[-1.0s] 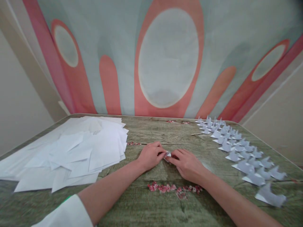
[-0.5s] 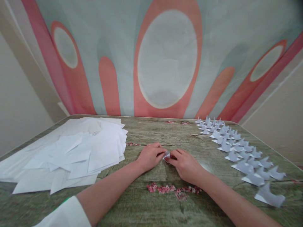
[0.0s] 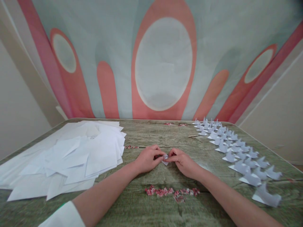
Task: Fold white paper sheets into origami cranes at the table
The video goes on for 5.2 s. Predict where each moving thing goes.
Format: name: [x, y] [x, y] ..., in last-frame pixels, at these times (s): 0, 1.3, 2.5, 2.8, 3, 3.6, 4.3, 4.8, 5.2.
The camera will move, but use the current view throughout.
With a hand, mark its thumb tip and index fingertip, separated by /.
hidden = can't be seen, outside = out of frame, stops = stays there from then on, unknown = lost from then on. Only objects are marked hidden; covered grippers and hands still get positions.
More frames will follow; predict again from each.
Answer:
left hand: [164, 159]/[167, 156] [165, 158]/[163, 160] [163, 160]/[163, 159] [161, 161]/[165, 158] [162, 161]/[166, 158] [165, 160]/[164, 160] [164, 167]/[168, 163] [162, 171]/[168, 167] [158, 159]/[164, 158]
right hand: [172, 159]/[163, 163] [167, 159]/[166, 159] [168, 161]/[168, 164] [172, 160]/[169, 161] [172, 161]/[167, 160] [172, 162]/[165, 160] [173, 159]/[166, 161] [171, 157]/[167, 155] [166, 163]/[169, 157]

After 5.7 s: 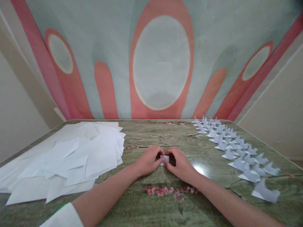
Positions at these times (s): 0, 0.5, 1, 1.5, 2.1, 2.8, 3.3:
right hand: [167, 162]/[167, 156] [169, 156]/[169, 157] [170, 158]/[168, 159] [173, 154]/[170, 150] [172, 155]/[172, 156] [172, 155]/[172, 156] [169, 158]/[170, 154]

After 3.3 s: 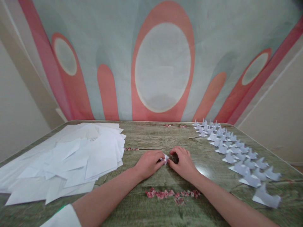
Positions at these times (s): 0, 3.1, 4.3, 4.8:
left hand: [166, 163]/[166, 161] [165, 152]/[163, 138] [160, 156]/[161, 158] [161, 156]/[162, 157]

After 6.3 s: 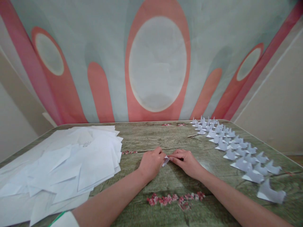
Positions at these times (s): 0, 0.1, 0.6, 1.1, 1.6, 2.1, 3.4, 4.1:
left hand: [165, 159]/[164, 159] [165, 159]/[164, 158] [165, 158]/[165, 158] [163, 158]/[165, 150] [167, 158]/[166, 156] [166, 156]/[168, 157] stops

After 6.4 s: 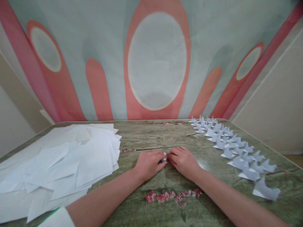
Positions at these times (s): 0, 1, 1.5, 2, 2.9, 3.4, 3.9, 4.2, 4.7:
left hand: [166, 162]/[167, 159] [170, 172]/[167, 163] [165, 169]/[166, 163] [161, 160]/[165, 158] [162, 160]/[164, 157] [162, 159]/[163, 156] stops

